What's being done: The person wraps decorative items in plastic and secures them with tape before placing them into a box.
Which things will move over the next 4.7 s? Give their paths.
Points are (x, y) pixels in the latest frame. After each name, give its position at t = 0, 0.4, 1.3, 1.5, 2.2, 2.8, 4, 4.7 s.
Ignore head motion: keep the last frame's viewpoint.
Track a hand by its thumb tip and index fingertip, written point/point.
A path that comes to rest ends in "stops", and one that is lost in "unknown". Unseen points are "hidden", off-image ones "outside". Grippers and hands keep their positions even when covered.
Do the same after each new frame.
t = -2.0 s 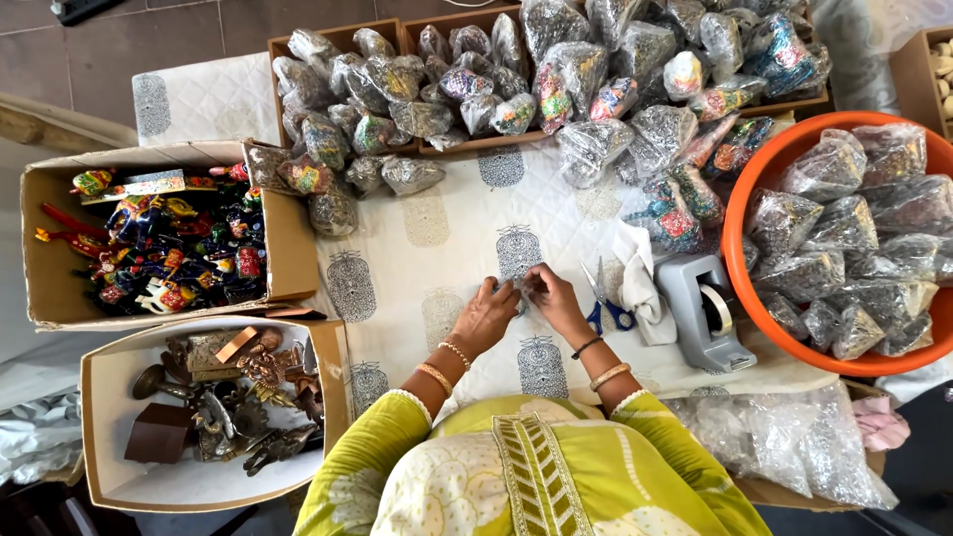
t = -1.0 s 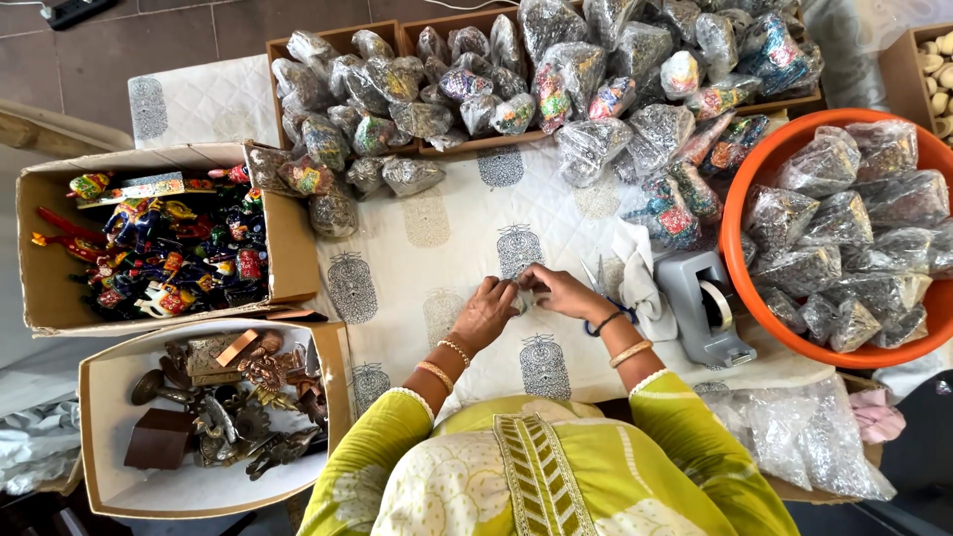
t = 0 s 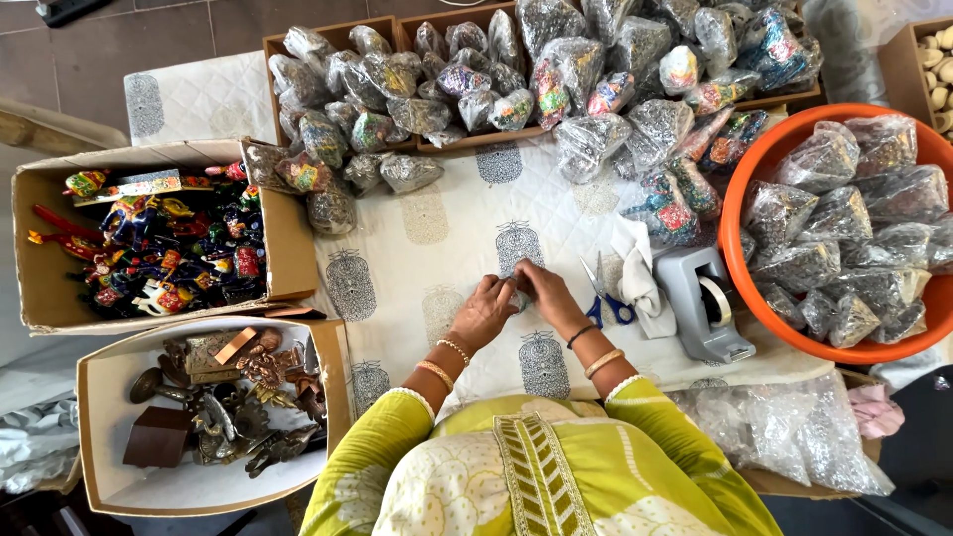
right hand: (524, 285)/(520, 271) (518, 283)/(521, 270) (511, 319)/(513, 275) (505, 315)/(512, 270) (515, 309)/(523, 273) (592, 319)/(600, 309) (734, 333)/(743, 331) (531, 281)/(531, 273)

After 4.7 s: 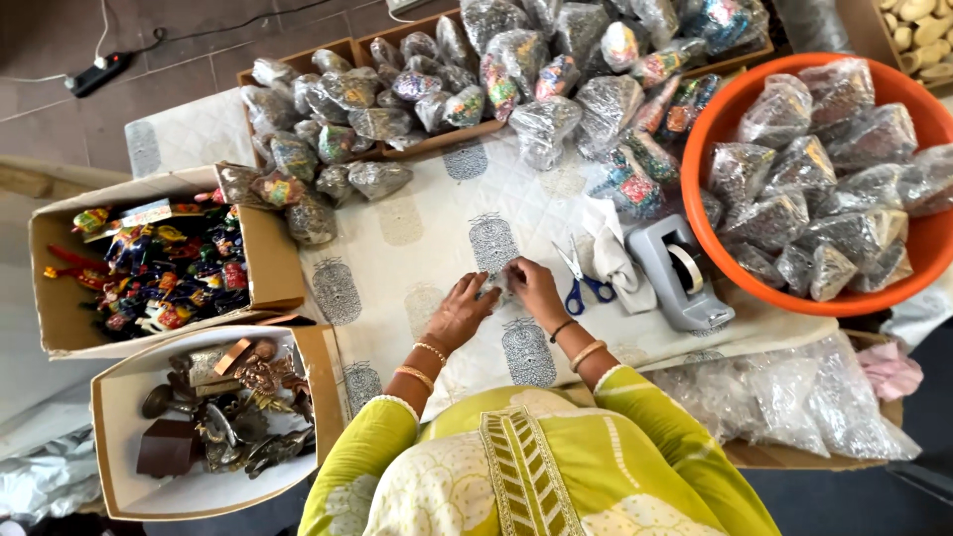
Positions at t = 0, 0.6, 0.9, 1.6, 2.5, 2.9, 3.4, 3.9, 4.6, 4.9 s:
right hand: (507, 276)/(506, 269) (508, 277)/(508, 268) (502, 280)/(508, 267) (496, 286)/(503, 268) (588, 282)/(590, 272) (762, 316)/(759, 311) (718, 312)/(727, 310) (735, 328)/(733, 328) (718, 330)/(714, 330) (680, 345)/(676, 345)

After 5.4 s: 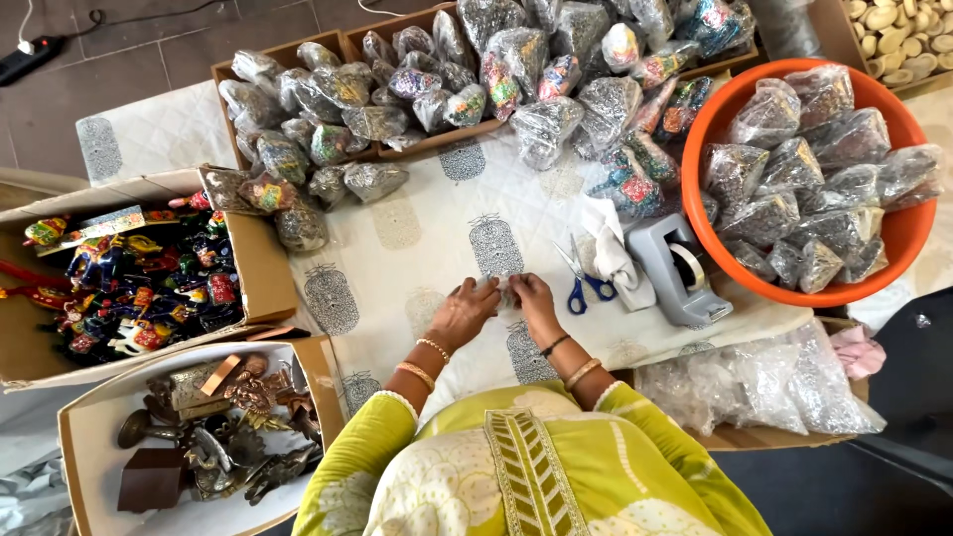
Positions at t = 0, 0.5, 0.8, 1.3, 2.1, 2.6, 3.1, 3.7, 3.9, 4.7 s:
small colorful figurine in bubble wrap: (503, 295) (499, 292) (500, 290) (498, 291) (493, 290) (485, 291) (494, 281) (486, 288) (482, 299) (364, 238)
left hand: (494, 314)/(498, 297) (492, 315)/(496, 299) (491, 317)/(497, 289) (490, 315)/(497, 280) (494, 311)/(492, 277) (492, 298)/(485, 268) (488, 296)/(485, 279) (486, 303)/(472, 274) (485, 314)/(475, 273) (365, 240)/(351, 234)
right hand: (513, 278)/(510, 283) (500, 281)/(511, 278) (500, 281)/(507, 278) (501, 287)/(505, 283) (500, 287)/(506, 278) (484, 316)/(489, 279) (515, 278)/(498, 272) (496, 304)/(494, 278) (481, 321)/(485, 282) (503, 274)/(507, 256)

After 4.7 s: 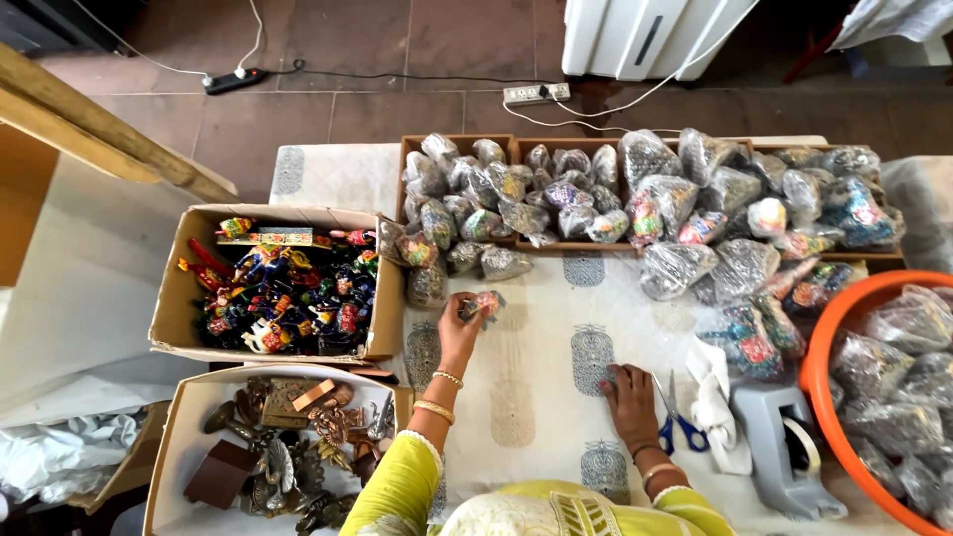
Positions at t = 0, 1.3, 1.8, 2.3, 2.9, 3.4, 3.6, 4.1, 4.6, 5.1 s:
small colorful figurine in bubble wrap: (481, 307) (465, 282) (483, 288) stops
gray bubble-wrapped ornament with pale base: (524, 217) (524, 217) (524, 217) (524, 217) (524, 217) (524, 217) (527, 217) (535, 214) (544, 212) (624, 350)
left hand: (486, 310)/(475, 300) (470, 297)/(459, 275) (462, 263)/(457, 263) (513, 233)/(512, 227) (532, 196)/(536, 187) (527, 237)/(539, 210) (521, 233)/(538, 214) (538, 238)/(546, 220) (537, 213)/(541, 202) (607, 338)/(613, 333)
right hand: (603, 383)/(611, 366) (607, 382)/(614, 367) (607, 382)/(613, 367) (608, 382)/(614, 368) (615, 382)/(622, 368) (617, 382)/(623, 368) (620, 381)/(629, 368) (626, 390)/(635, 378) (618, 390)/(626, 373) (653, 383)/(650, 358)

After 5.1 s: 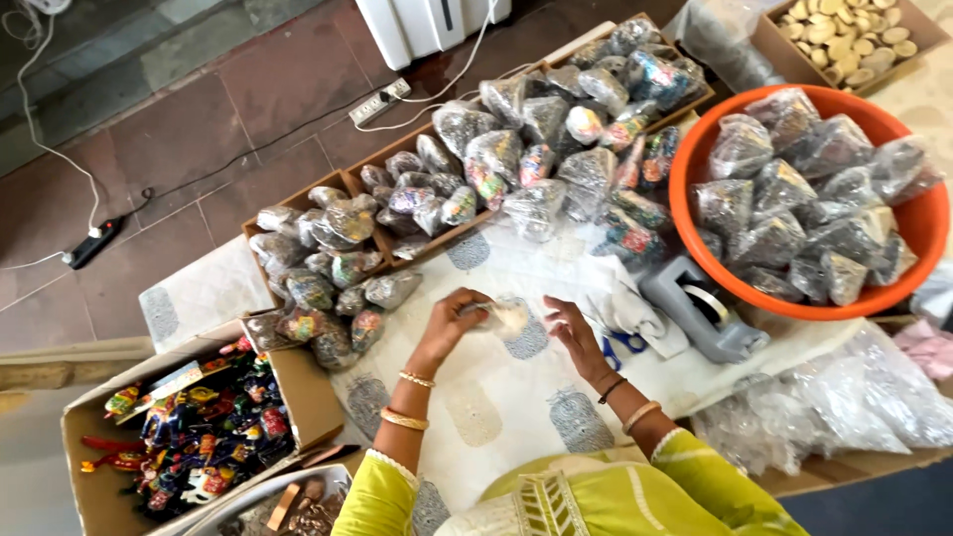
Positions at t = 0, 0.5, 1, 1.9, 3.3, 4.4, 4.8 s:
gray bubble-wrapped ornament with pale base: (506, 316) (583, 334) (664, 320) (669, 184) (692, 167) stops
left hand: (484, 316)/(489, 307) (593, 353)/(590, 314) (640, 322)/(674, 306) (663, 193)/(665, 165) (677, 194)/(684, 125) (363, 295)/(349, 275) (375, 245)/(347, 194)
right hand: (550, 328)/(541, 307) (594, 347)/(592, 325) (661, 340)/(677, 316) (709, 295)/(735, 271) (701, 302)/(723, 280) (580, 369)/(575, 355) (592, 406)/(590, 397)

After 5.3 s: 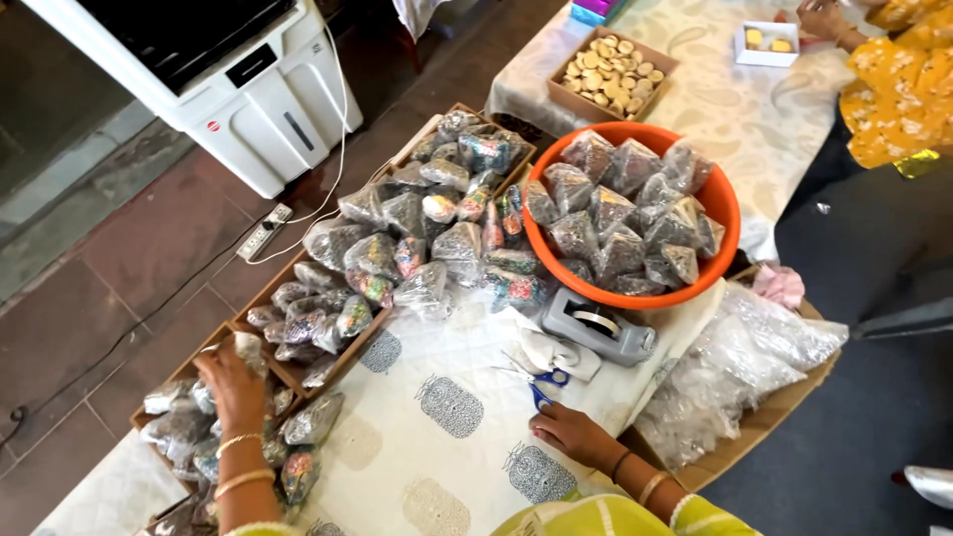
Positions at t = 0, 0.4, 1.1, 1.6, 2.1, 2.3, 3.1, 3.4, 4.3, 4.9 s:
dark golden bubble-wrapped ornament: (246, 354) (339, 332) (550, 303) (620, 197) (620, 184) (603, 188) (608, 186) (620, 181) (570, 158) (570, 158)
left hand: (249, 370)/(235, 337) (344, 346)/(332, 313) (553, 322)/(541, 276) (524, 299)/(493, 255) (459, 381)/(449, 363) (451, 396)/(444, 379) (447, 418)/(443, 401) (439, 430)/(431, 416) (252, 454)/(242, 446) (265, 406)/(258, 392)
right hand: (536, 434)/(536, 429) (549, 408)/(544, 400) (545, 346)/(560, 283) (595, 220)/(616, 179) (609, 204)/(618, 165) (598, 209)/(602, 174) (601, 205)/(615, 168) (614, 196)/(632, 173) (467, 454)/(463, 441) (470, 450)/(468, 438)

